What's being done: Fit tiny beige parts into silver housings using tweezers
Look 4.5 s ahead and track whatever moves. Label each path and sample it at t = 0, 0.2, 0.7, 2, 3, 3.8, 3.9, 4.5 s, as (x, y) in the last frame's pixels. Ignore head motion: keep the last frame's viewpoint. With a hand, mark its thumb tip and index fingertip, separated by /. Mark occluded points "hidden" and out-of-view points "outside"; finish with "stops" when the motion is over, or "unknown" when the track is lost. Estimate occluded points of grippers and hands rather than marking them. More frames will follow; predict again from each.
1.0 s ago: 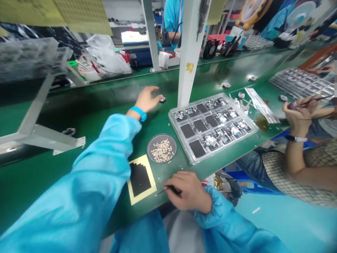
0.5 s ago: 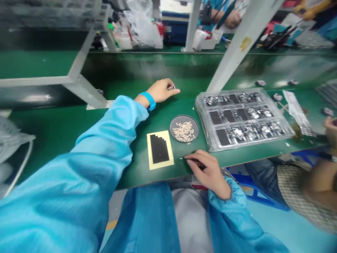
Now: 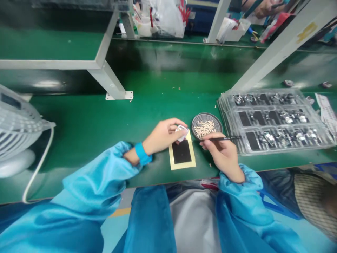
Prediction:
black tweezers: (219, 138) (226, 147) (220, 147) (226, 147) (218, 149) (230, 157) (231, 157) (236, 151)
silver housing: (181, 133) (187, 143) (185, 145) (185, 141) (185, 141) (189, 141) (191, 141) (194, 137)
yellow sheet of black stickers: (182, 151) (190, 158) (181, 162) (188, 158) stops
left hand: (191, 132)/(188, 129) (194, 143)/(194, 138) (190, 147)/(192, 143) (188, 139)/(188, 136) (187, 140)/(189, 135) (193, 138)/(192, 133) (195, 139)/(194, 132) (197, 144)/(194, 131)
right hand: (205, 141)/(204, 139) (209, 149)/(209, 147) (202, 150)/(203, 147) (205, 146)/(208, 143) (199, 150)/(202, 145) (206, 154)/(213, 151) (208, 154)/(215, 150) (216, 144)/(224, 143)

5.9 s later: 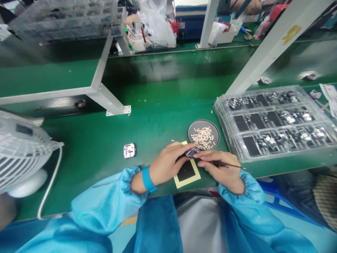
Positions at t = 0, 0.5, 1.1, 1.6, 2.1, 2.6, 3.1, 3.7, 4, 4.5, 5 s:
black tweezers: (221, 164) (229, 162) (240, 97) (249, 97) (205, 152) (204, 147) (204, 146) (206, 148) (207, 149) (203, 156) (201, 157)
silver housing: (192, 152) (189, 146) (183, 146) (183, 149) (184, 151) (187, 147) (188, 148) (190, 149) (192, 151) (188, 150) (186, 151)
small black circuit board: hidden hidden (241, 100) (254, 101) (191, 152) (191, 148) (191, 148) (192, 148) (195, 150) (193, 151) (190, 153)
left hand: (189, 157)/(197, 144) (188, 153)/(189, 138) (188, 152)/(185, 138) (188, 153)/(188, 141) (185, 144)/(187, 141) (187, 154)/(191, 139) (190, 156)/(194, 140) (191, 156)/(192, 141) (194, 157)/(198, 143) (192, 158)/(193, 141) (187, 158)/(192, 143)
right hand: (198, 164)/(202, 161) (216, 163)/(212, 167) (231, 104)/(233, 98) (237, 102)/(245, 102) (193, 157)/(193, 156) (192, 150)/(197, 156) (193, 148)/(199, 156) (194, 151)/(199, 146) (194, 153)/(197, 147) (195, 156)/(192, 149) (191, 159)/(189, 150)

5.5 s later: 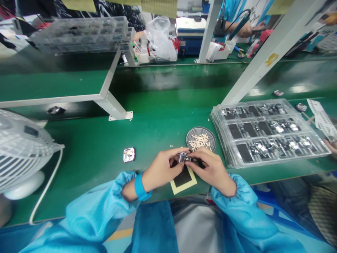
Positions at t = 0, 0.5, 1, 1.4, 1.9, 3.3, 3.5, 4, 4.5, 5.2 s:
black tweezers: (199, 162) (201, 162) (208, 156) (205, 157) (205, 155) (205, 156) (204, 155) (200, 155) (197, 154) (197, 154)
small black circuit board: (189, 159) (189, 157) (195, 156) (190, 155) (189, 155) hidden hidden hidden hidden hidden
left hand: (183, 163)/(190, 149) (182, 162)/(190, 148) (185, 158)/(187, 146) (184, 160)/(189, 147) (187, 162)/(191, 147) (191, 163)/(191, 148) (191, 163)/(191, 148) (189, 162)/(192, 151) (187, 160)/(191, 154) (186, 160)/(189, 154)
right hand: (189, 163)/(188, 157) (192, 162)/(191, 159) (199, 157)/(199, 156) (195, 159)/(196, 151) (193, 157)/(200, 154) (194, 157)/(200, 152) (192, 158)/(198, 151) (186, 159)/(192, 156) (184, 157)/(192, 159) (183, 160)/(188, 159)

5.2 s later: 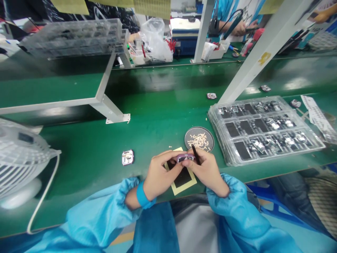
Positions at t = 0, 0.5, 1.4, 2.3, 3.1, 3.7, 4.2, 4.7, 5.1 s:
black tweezers: (196, 154) (196, 152) (207, 156) (197, 161) (215, 156) (209, 158) (198, 149) (193, 149) (200, 156)
silver housing: (185, 158) (184, 157) (184, 159) (183, 159) (165, 101) (153, 96) stops
silver housing: (212, 96) (212, 96) (212, 96) (212, 96) (212, 96) (209, 101) (166, 176) (165, 165) (164, 166)
left hand: (184, 161)/(188, 154) (183, 160)/(186, 154) (183, 159)/(187, 153) (183, 161)/(189, 154) (167, 105)/(164, 100) (201, 106)/(198, 104) (176, 151)/(179, 149) (174, 157)/(180, 155) (174, 157)/(177, 154)
right hand: (181, 160)/(187, 160) (180, 158)/(190, 161) (196, 156)/(197, 157) (190, 161)/(189, 161) (209, 155)/(203, 158) (203, 161)/(202, 164) (187, 154)/(186, 152) (186, 152)/(185, 151) (189, 157)/(188, 157)

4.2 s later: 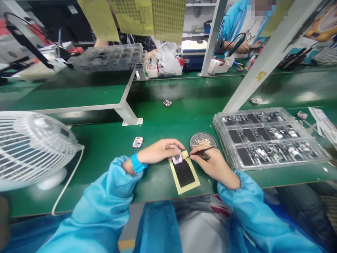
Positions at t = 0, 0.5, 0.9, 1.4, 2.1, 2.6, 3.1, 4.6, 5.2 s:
black tweezers: (202, 151) (197, 151) (203, 157) (203, 161) (203, 163) (204, 163) (208, 164) (210, 165) (214, 168)
left hand: (183, 151)/(185, 150) (180, 159)/(185, 157) (180, 158)/(183, 156) (179, 157)/(183, 156) (178, 159)/(183, 156) (178, 160)/(183, 156) (180, 158)/(185, 152) (182, 155)/(186, 151) (187, 157)/(190, 155)
right hand: (192, 155)/(191, 154) (191, 154)/(191, 153) (194, 158)/(193, 157) (191, 161)/(191, 159) (190, 162)/(190, 160) (191, 162)/(190, 160) (195, 164)/(195, 162) (198, 163)/(197, 162) (199, 164)/(202, 163)

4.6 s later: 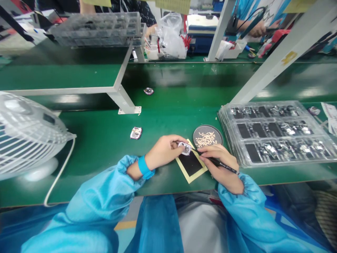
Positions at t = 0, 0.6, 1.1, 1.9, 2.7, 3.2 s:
black tweezers: (216, 162) (221, 165) (219, 164) (267, 147) (247, 112) (200, 141)
silver housing: (184, 148) (188, 153) (187, 152) (187, 147) (181, 143) (177, 139)
small black circuit board: hidden hidden hidden hidden (238, 110) (186, 140)
left hand: (184, 149)/(188, 145) (190, 152)/(194, 149) (191, 150)/(193, 148) (194, 151)/(192, 143) (186, 142)/(186, 136) (183, 131)/(182, 133)
right hand: (202, 158)/(202, 157) (204, 160)/(208, 159) (204, 160)/(207, 160) (267, 135)/(251, 139) (236, 114)/(241, 111) (191, 143)/(189, 141)

